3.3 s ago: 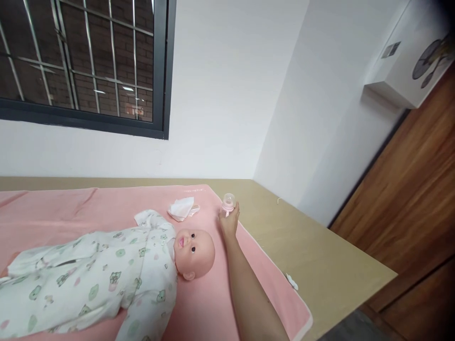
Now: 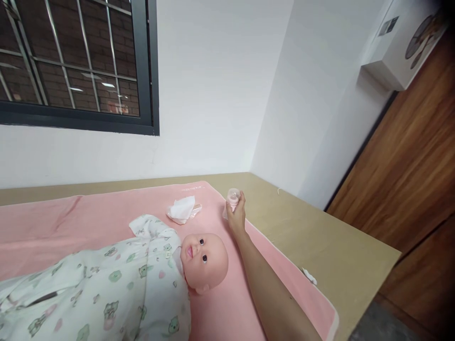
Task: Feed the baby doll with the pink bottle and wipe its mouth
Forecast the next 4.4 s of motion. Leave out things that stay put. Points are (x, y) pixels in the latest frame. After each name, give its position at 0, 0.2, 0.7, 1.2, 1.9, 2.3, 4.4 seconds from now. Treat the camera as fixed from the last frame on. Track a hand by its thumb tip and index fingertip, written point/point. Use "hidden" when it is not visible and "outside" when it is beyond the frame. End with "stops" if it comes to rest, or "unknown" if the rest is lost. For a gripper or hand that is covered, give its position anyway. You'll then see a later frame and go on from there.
pink baby bottle: (231, 207) (231, 206) (231, 206) (231, 206) (211, 194) (164, 219) hidden
clear bottle cap: (233, 195) (234, 195) (233, 195) (233, 194) (220, 180) (176, 198) (219, 209)
left hand: (203, 265)/(199, 280) (205, 267)/(204, 281) (212, 266)/(201, 278) (210, 266)/(202, 279) (181, 270)/(190, 270) (167, 235)/(158, 201) unknown
right hand: (228, 202)/(240, 191) (229, 202)/(240, 191) (228, 201)/(241, 190) (229, 201)/(238, 191) (209, 188)/(219, 177) (151, 225)/(168, 193) (217, 206)/(219, 204)

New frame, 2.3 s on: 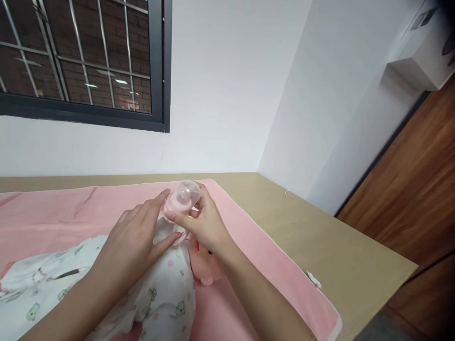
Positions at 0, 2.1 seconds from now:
clear bottle cap: (188, 193) (226, 208)
right hand: (164, 216)/(180, 188) (223, 204)/(225, 203)

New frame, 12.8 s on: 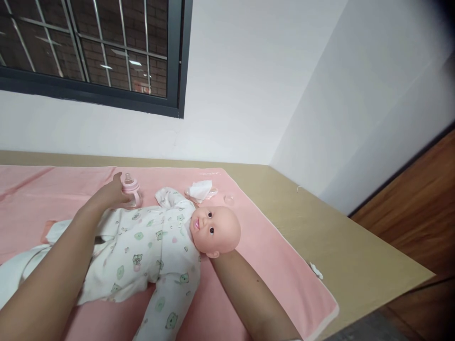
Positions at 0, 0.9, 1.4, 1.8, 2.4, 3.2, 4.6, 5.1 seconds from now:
baby doll in printed onesie: hidden (148, 256) (150, 257) (150, 258) (153, 258) (150, 255) (156, 267) (156, 267)
white tissue: (200, 189) (200, 189) (200, 189) (200, 189) (200, 189) (200, 189) (200, 203) (190, 198)
left hand: (130, 197)/(121, 173) (208, 205)/(199, 210) (208, 204)/(200, 213) (205, 209)/(199, 211) (215, 213)/(216, 220) (197, 204)/(199, 209) (205, 204)/(198, 201) (199, 192)/(198, 180)

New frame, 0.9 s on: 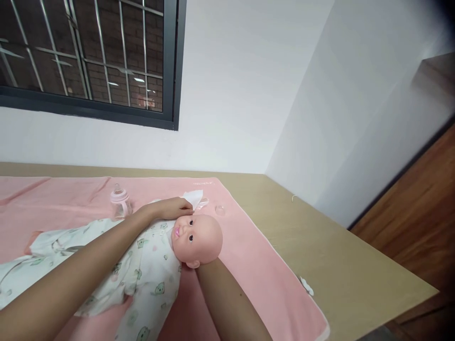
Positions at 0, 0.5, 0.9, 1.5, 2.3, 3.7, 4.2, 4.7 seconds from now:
baby doll in printed onesie: (122, 265) (126, 268) (126, 268) (128, 269) (129, 266) (111, 273) stops
white tissue: (193, 197) (193, 197) (193, 197) (193, 197) (193, 197) (180, 212) (171, 207) (173, 219)
left hand: (192, 214)/(184, 219) (193, 214)/(185, 222) (190, 219)/(184, 220) (199, 222)/(202, 230) (183, 213)/(185, 219) (180, 213)/(177, 210) (172, 201)/(176, 189) unknown

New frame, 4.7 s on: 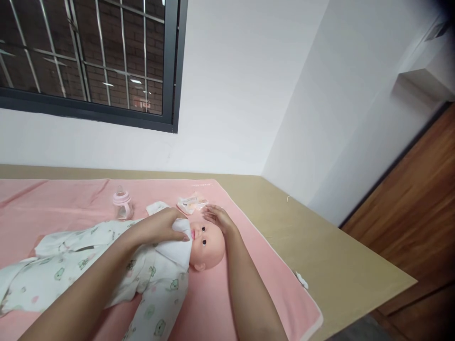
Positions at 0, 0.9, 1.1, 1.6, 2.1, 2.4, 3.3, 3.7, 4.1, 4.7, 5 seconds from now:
white tissue: (178, 219) (181, 236) (180, 235) (184, 231) (185, 233) (186, 237) (187, 241) (184, 246) (182, 244) (186, 231) (186, 228)

